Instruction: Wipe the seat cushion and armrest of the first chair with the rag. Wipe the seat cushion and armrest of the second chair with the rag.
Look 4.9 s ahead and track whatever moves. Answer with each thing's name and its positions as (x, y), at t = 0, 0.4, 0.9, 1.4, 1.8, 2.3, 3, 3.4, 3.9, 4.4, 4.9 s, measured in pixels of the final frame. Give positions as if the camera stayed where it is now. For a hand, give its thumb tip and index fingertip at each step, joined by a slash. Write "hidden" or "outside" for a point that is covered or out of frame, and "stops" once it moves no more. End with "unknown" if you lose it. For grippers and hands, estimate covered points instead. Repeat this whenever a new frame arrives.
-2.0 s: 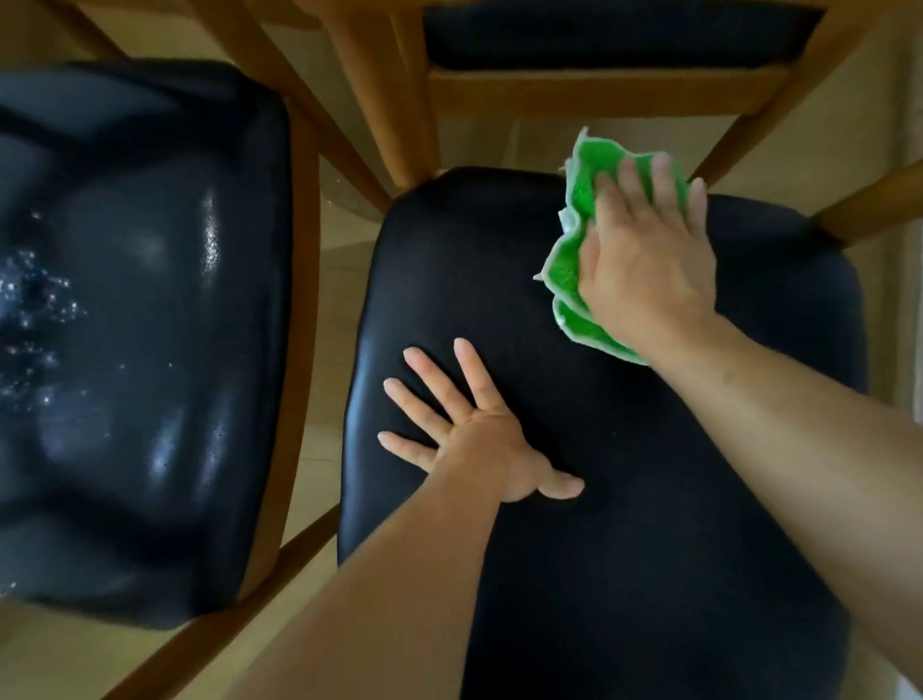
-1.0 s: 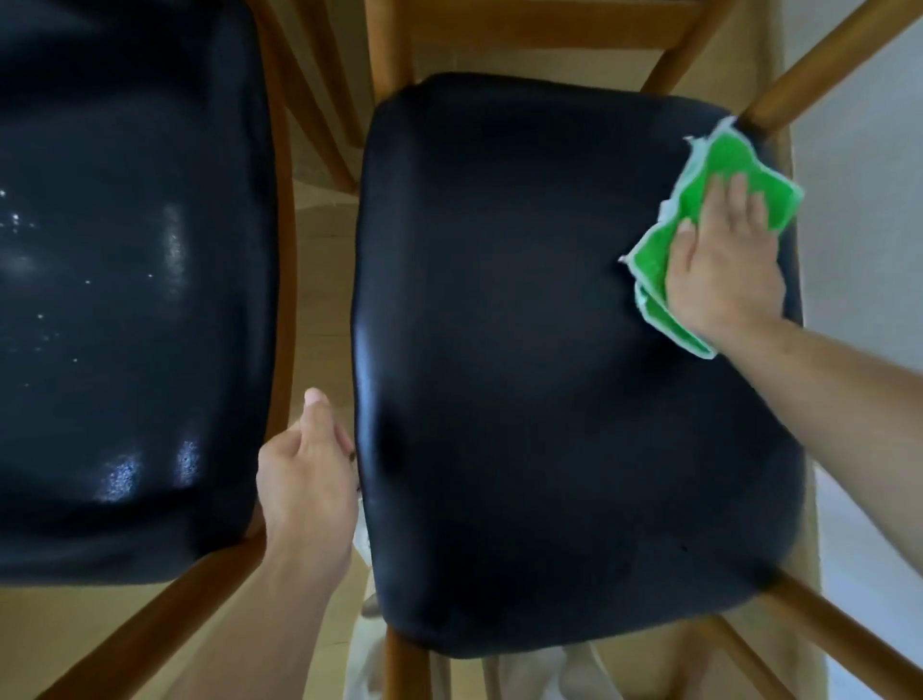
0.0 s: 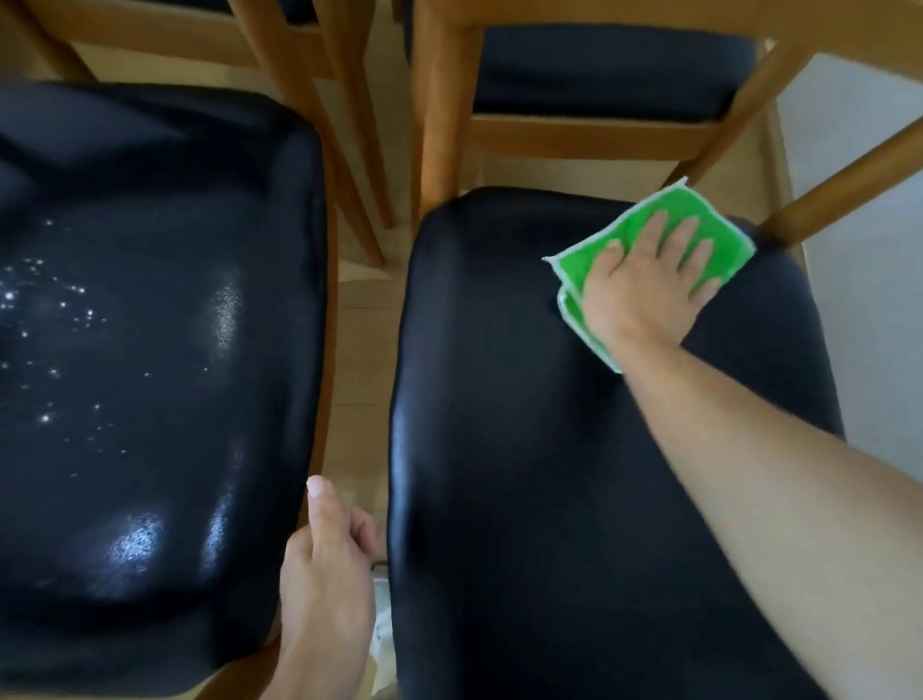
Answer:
green rag with white trim: (646, 267) (468, 599) (765, 566) outside outside outside outside outside outside outside outside
left hand: (314, 483)/(363, 566) (298, 515)/(329, 611) (432, 593)/outside outside outside outside outside outside outside outside outside
right hand: (610, 248)/(656, 216) (482, 694)/(441, 588) (811, 537)/(769, 557) unknown

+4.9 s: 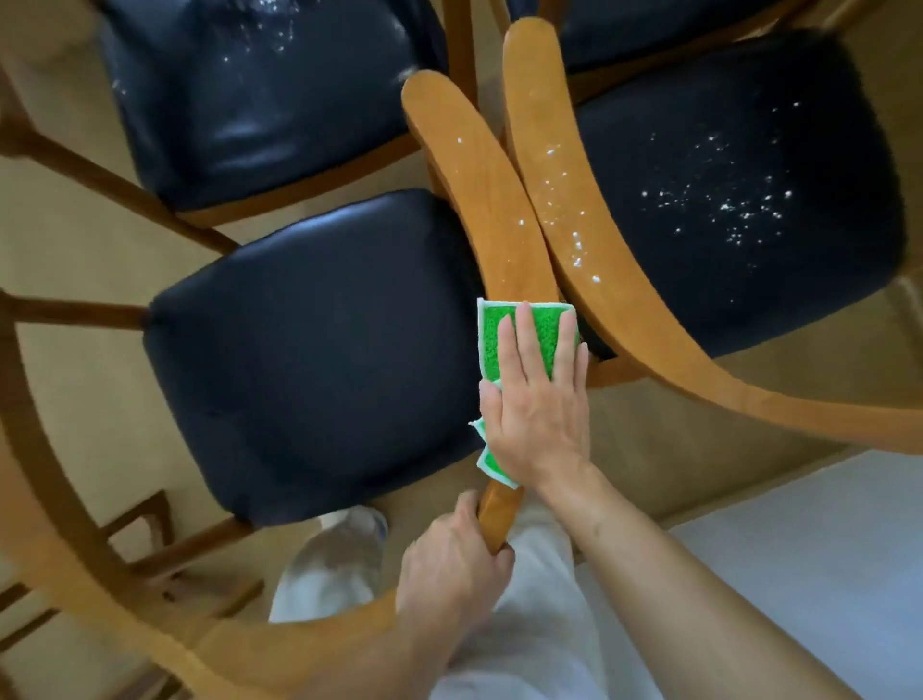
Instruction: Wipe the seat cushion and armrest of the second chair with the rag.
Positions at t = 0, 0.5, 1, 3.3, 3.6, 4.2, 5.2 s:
green rag with white trim: (524, 375) (505, 261) (506, 263) (610, 253) (594, 271) (585, 238) (523, 86)
left hand: (498, 545)/(482, 517) (579, 332)/(525, 316) (550, 325)/(506, 321) (571, 306)/(496, 311) (571, 307)/(496, 311) (576, 302)/(504, 312) (569, 303)/(496, 307)
right hand: (487, 382)/(508, 324) (478, 282)/(465, 222) (483, 302)/(473, 236) (597, 259)/(583, 207) (576, 300)/(578, 246) (562, 237)/(551, 182) (486, 72)/(502, 26)

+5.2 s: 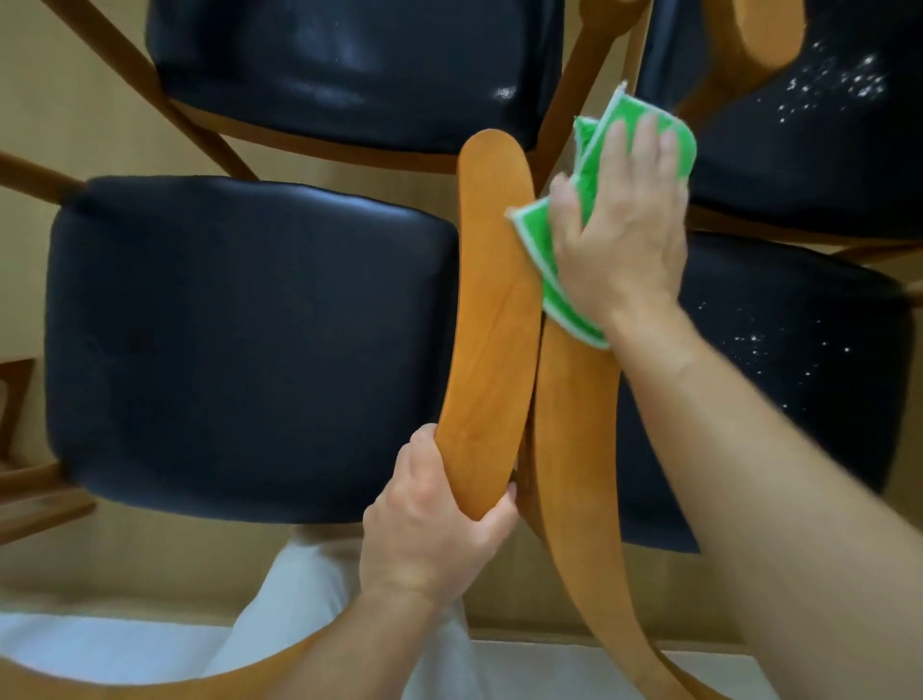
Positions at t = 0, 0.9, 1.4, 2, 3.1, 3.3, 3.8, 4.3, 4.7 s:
green rag with white trim: (606, 209) (588, 276) (602, 591) (580, 569) (636, 647) (648, 652) (658, 527) (767, 326) (608, 320)
left hand: (524, 482)/(447, 430) (520, 485)/(450, 438) (522, 479)/(444, 436) (594, 439)/(568, 334) (638, 407)/(629, 338) (644, 408)/(628, 345) (643, 405)/(620, 351) (658, 404)/(646, 325) (676, 176)/(648, 139)
right hand: (573, 176)/(619, 130) (555, 257)/(589, 196) (619, 584)/(619, 530) (620, 543)/(605, 561) (655, 569)/(634, 633) (656, 550)/(653, 632) (698, 455)/(639, 487) (816, 275)/(777, 342) (564, 343)/(593, 304)

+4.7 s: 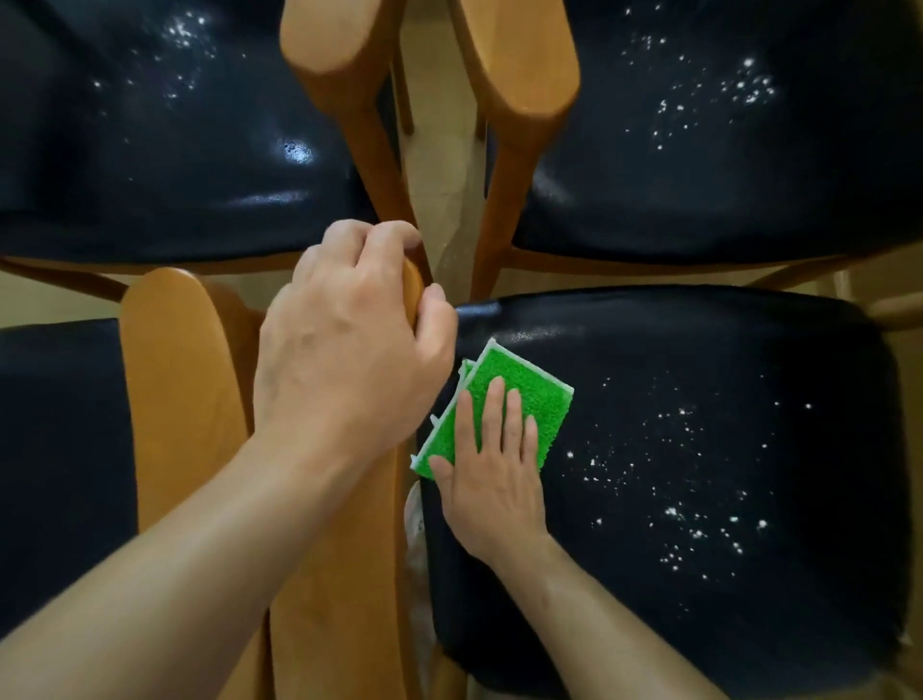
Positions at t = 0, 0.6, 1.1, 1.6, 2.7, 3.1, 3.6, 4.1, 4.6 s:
green rag with white trim: (495, 416) (544, 321) (624, 303) (484, 420) (755, 408) (613, 469) (800, 355) (661, 319) (595, 313)
left hand: (439, 277)/(408, 228) (441, 274)/(422, 252) (440, 276)/(423, 258) (440, 277)/(420, 260) (559, 377)/(467, 318) (568, 390)/(472, 315) (565, 395)/(475, 318) (567, 396)/(487, 306) (560, 392)/(474, 313)
right hand: (441, 457)/(475, 397) (483, 328)/(502, 279) (613, 288)/(618, 288) (455, 464)/(456, 407) (719, 432)/(755, 388) (555, 521)/(602, 450) (768, 353)/(824, 327) (660, 318)/(639, 283) (561, 304)/(556, 282)

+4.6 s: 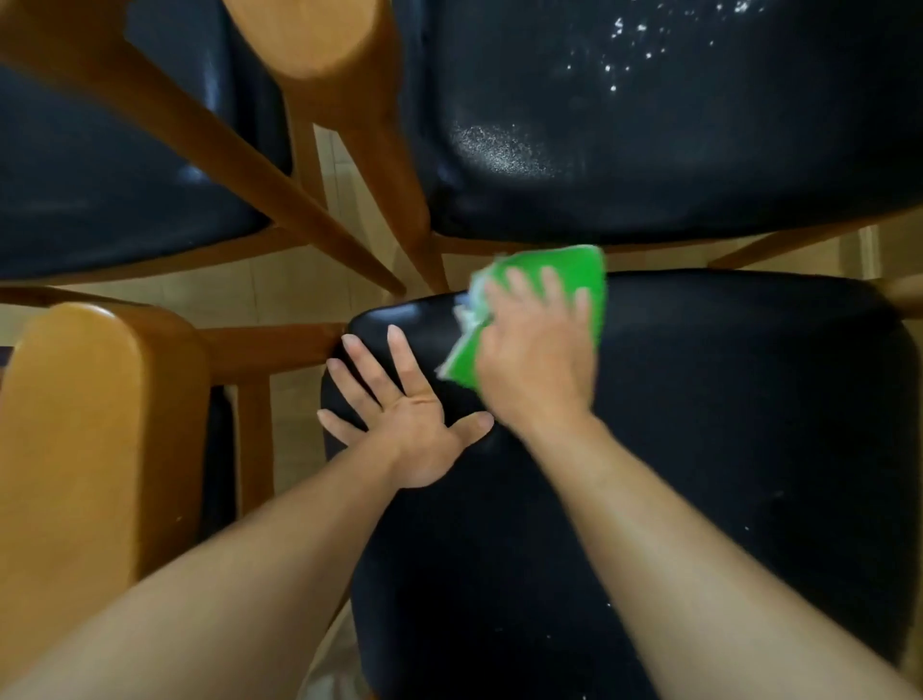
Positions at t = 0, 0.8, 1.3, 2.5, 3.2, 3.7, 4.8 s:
green rag with white trim: (531, 315) (630, 322) (609, 469) (684, 574) (832, 447) (815, 516) (858, 388)
left hand: (492, 411)/(379, 323) (498, 407)/(377, 327) (499, 402)/(380, 323) (632, 481)/(522, 331) (639, 481)/(523, 332) (639, 481)/(520, 331) (637, 486)/(510, 334)
right hand: (482, 309)/(486, 275) (578, 338)/(594, 279) (579, 496)/(590, 428) (623, 572)/(695, 545) (776, 439)/(846, 411) (756, 505)/(840, 480) (836, 349)/(918, 361)

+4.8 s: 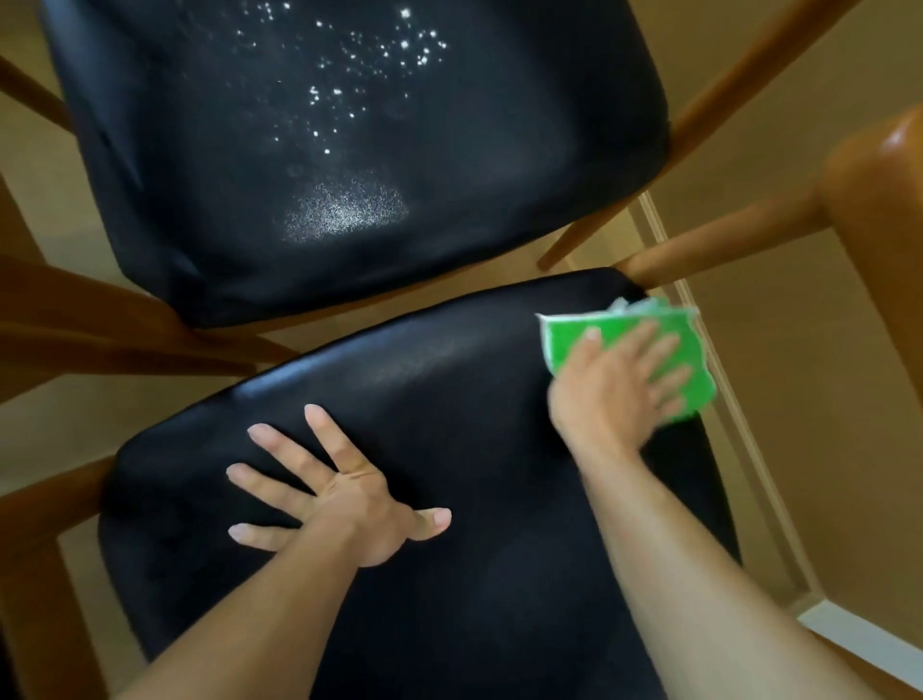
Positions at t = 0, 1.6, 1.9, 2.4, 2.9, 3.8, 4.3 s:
green rag with white trim: (627, 361) (631, 610) (561, 670) (607, 623) (653, 576) (515, 441) (360, 432)
left hand: (466, 523)/(292, 416) (471, 529)/(315, 405) (469, 529)/(321, 402) (454, 517)/(316, 393) (429, 511)/(306, 405) (242, 586)/(222, 573) (241, 665)/(224, 656)
right hand: (598, 333)/(662, 324) (585, 598)/(661, 589) (533, 624)/(619, 640) unknown

